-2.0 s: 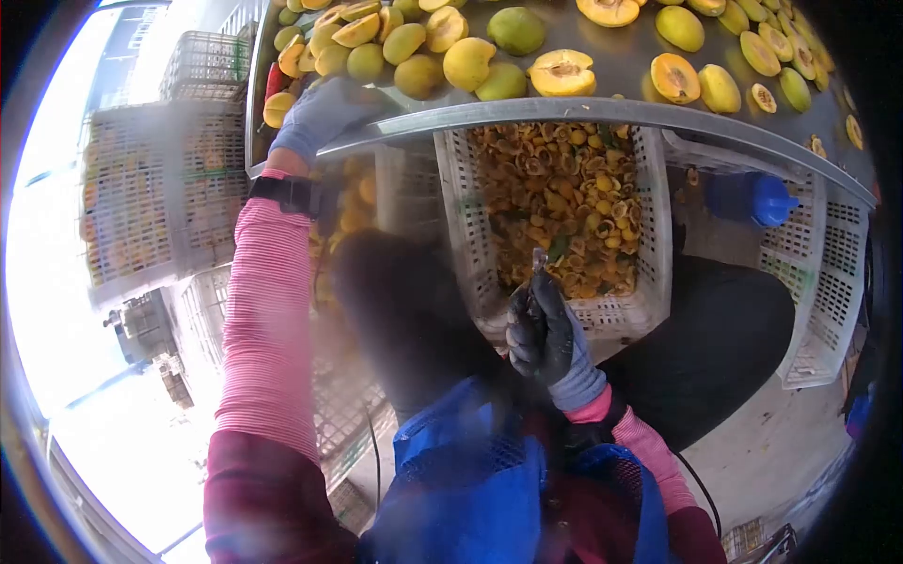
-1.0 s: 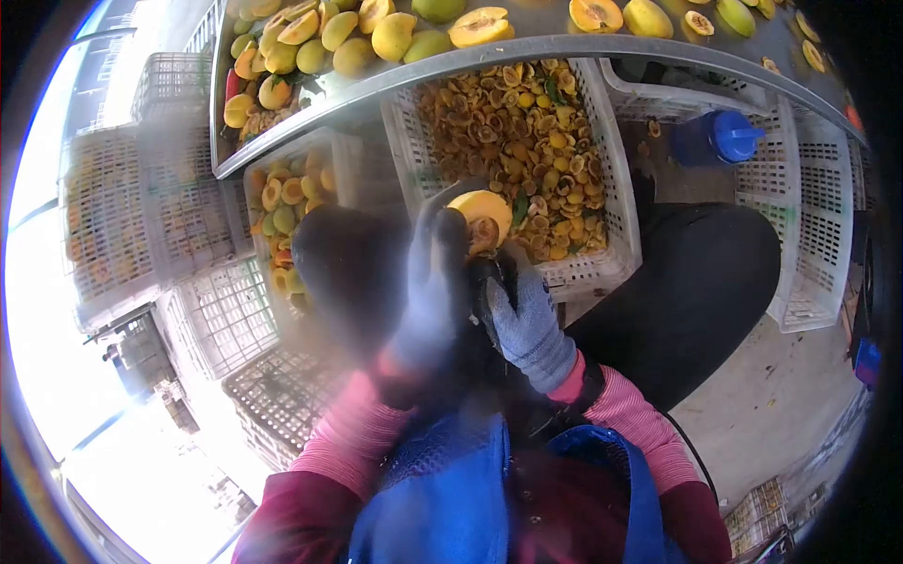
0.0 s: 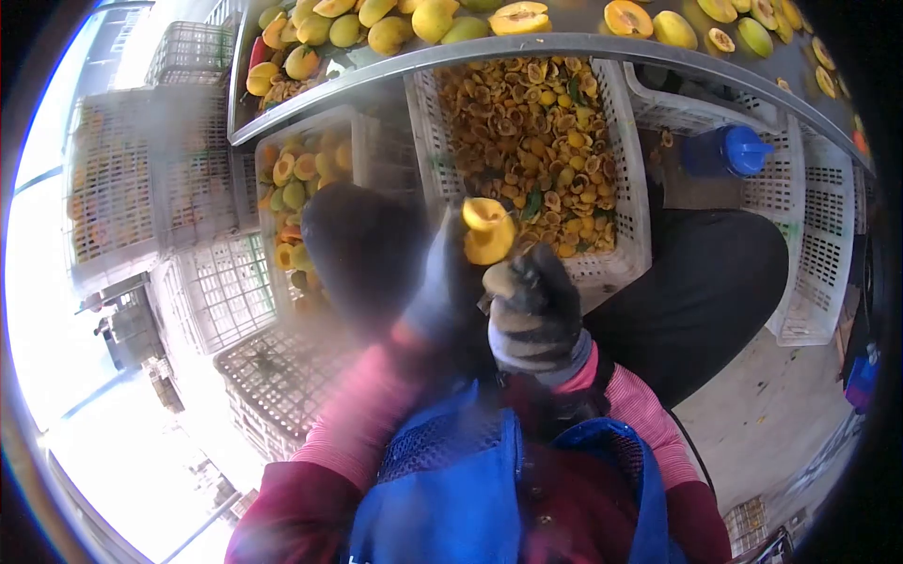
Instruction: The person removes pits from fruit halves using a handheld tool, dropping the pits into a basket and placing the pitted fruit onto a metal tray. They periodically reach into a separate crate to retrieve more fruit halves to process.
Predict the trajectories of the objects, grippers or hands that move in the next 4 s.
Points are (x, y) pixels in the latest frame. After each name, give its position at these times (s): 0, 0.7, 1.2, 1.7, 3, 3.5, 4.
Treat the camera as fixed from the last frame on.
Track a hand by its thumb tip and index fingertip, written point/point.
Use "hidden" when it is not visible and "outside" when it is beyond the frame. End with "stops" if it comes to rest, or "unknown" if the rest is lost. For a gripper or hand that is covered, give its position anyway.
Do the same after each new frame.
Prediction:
metal loop pitting tool: hidden (529, 193) (508, 194) (511, 241) (505, 236) (511, 200) (514, 199)
yellow-green peach half: (388, 35) (395, 27) (485, 167) (511, 206) hidden hidden hidden
yellow-green peach half: (347, 30) (347, 30) (347, 30) (347, 30) (347, 30) (403, 75) (501, 171)
left hand: (460, 207)/(486, 201) (398, 43)/(380, 6) (464, 131)/(484, 124) (511, 197)/(513, 171) (283, 198)/(268, 183) (372, 33)/(341, 15) (519, 179)/(502, 128)
right hand: (539, 241)/(525, 290) (534, 211)/(511, 236) (522, 216)/(504, 206) (505, 260)/(503, 235) (518, 243)/(500, 285) (508, 222)/(494, 250) (512, 231)/(506, 206)

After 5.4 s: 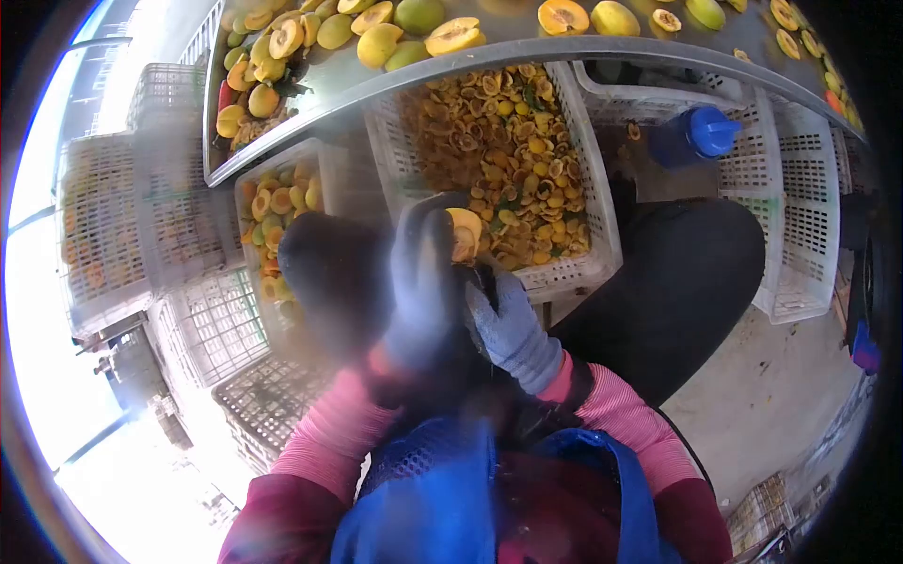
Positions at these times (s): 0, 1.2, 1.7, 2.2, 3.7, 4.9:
metal loop pitting tool: (471, 268) (464, 286) (460, 275) (462, 224) (469, 274) (464, 302)
yellow-green peach half: (460, 234) (461, 253) hidden hidden hidden hidden
yellow peach half: (378, 44) (378, 44) (378, 44) (385, 27) (453, 247) (452, 272)
peach pit with flesh: hidden hidden (449, 251) (453, 210) hidden hidden
left hand: (452, 239)/(446, 198) (407, 225)/(447, 230) (226, 242)/(230, 234) (415, 26)/(378, 20) (438, 238)/(442, 211) (440, 251)/(443, 228)
right hand: (462, 287)/(461, 260) (480, 271)/(475, 320) (478, 266)/(456, 305) (475, 230)/(452, 271) (459, 312)/(454, 283) (460, 329)/(455, 297)

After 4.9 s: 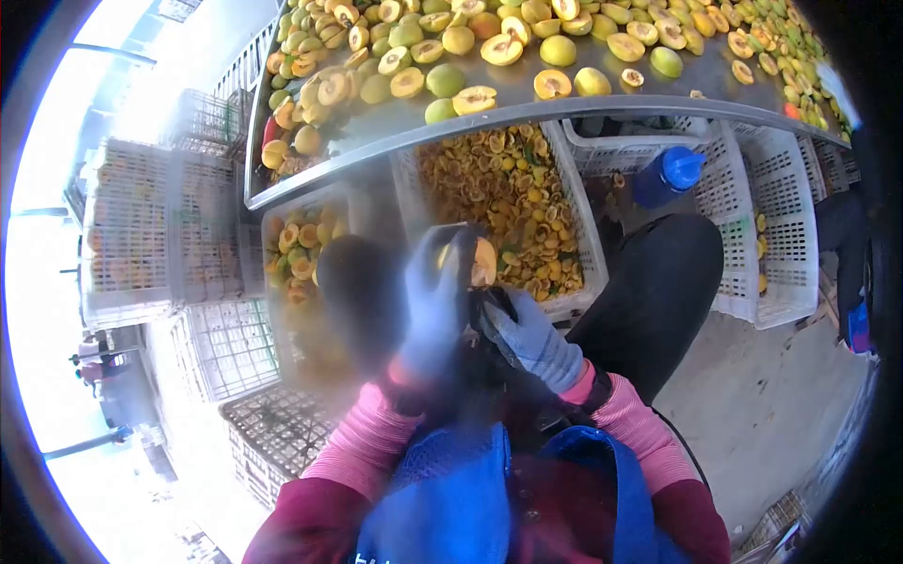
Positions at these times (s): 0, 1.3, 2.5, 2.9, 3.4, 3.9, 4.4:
metal loop pitting tool: (483, 293) (478, 266) (471, 242) (461, 237) (465, 272) (474, 291) (472, 289)
yellow peach half: (476, 262) (358, 257) hidden hidden hidden hidden hidden
yellow peach half: hidden hidden (368, 104) (448, 201) (457, 236) (465, 258) (473, 269)
left hand: (470, 239)/(471, 227) (355, 252)/(343, 234) (372, 107)/(363, 89) (445, 195)/(435, 182) (438, 229)/(444, 218) (446, 247)/(450, 241) (461, 260)/(464, 245)
right hand: (479, 313)/(475, 292) (490, 270)/(479, 305) (472, 257)/(460, 266) (470, 264)/(462, 243) (466, 285)/(475, 251) (468, 301)/(467, 283) (475, 288)/(460, 318)

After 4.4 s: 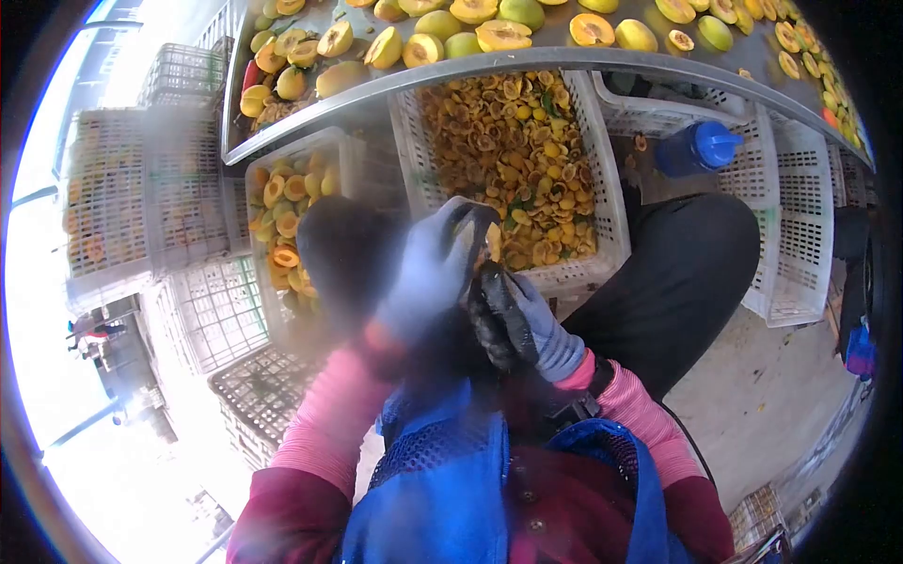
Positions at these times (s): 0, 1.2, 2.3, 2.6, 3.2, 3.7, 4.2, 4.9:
metal loop pitting tool: (488, 268) (476, 298) (531, 201) (543, 178) (487, 240) (494, 265) (497, 260) (502, 252)
yellow peach half: (491, 243) (476, 267) hidden hidden hidden hidden hidden hidden
orange-yellow peach half: (384, 47) (384, 47) (518, 137) (509, 183) (490, 216) (496, 233) (500, 224) (495, 237)
peach pit with flesh: hidden hidden hidden hidden (489, 225) (494, 241) stops
left hand: (477, 232)/(481, 212) (472, 251)/(484, 243) (489, 181)/(518, 115) (491, 229)/(520, 168) (457, 197)/(473, 182) (470, 220)/(478, 201) (483, 228)/(475, 199) (472, 226)/(472, 208)
right hand: (493, 268)/(472, 301) (490, 280)/(486, 327) (543, 195)/(517, 203) (536, 205)/(515, 213) (494, 274)/(504, 244) (495, 278)/(488, 272) (503, 287)/(504, 255) (498, 282)/(493, 267)

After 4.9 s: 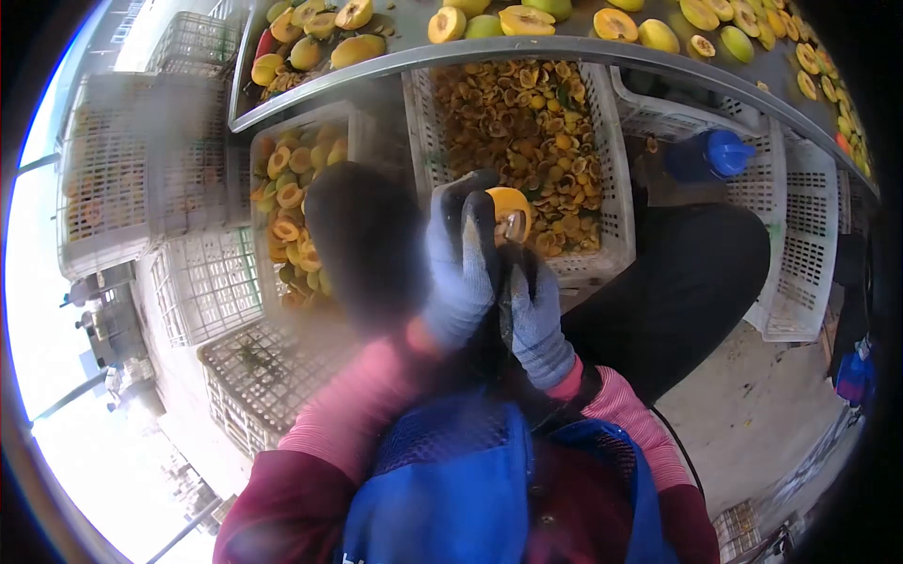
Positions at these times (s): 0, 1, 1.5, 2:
metal loop pitting tool: (511, 234) (504, 250) (504, 271) (517, 243)
orange-yellow peach half: (506, 216) (501, 234) (513, 238) (267, 228)
peach pit with flesh: (509, 226) (497, 238) (504, 244) (516, 219)
left hand: (484, 203)/(485, 185) (501, 202)/(517, 202) (514, 221)/(527, 209) (275, 227)/(260, 211)
right hand: (505, 264)/(500, 249) (523, 254)/(494, 290) (519, 254)/(516, 296) (531, 236)/(514, 269)

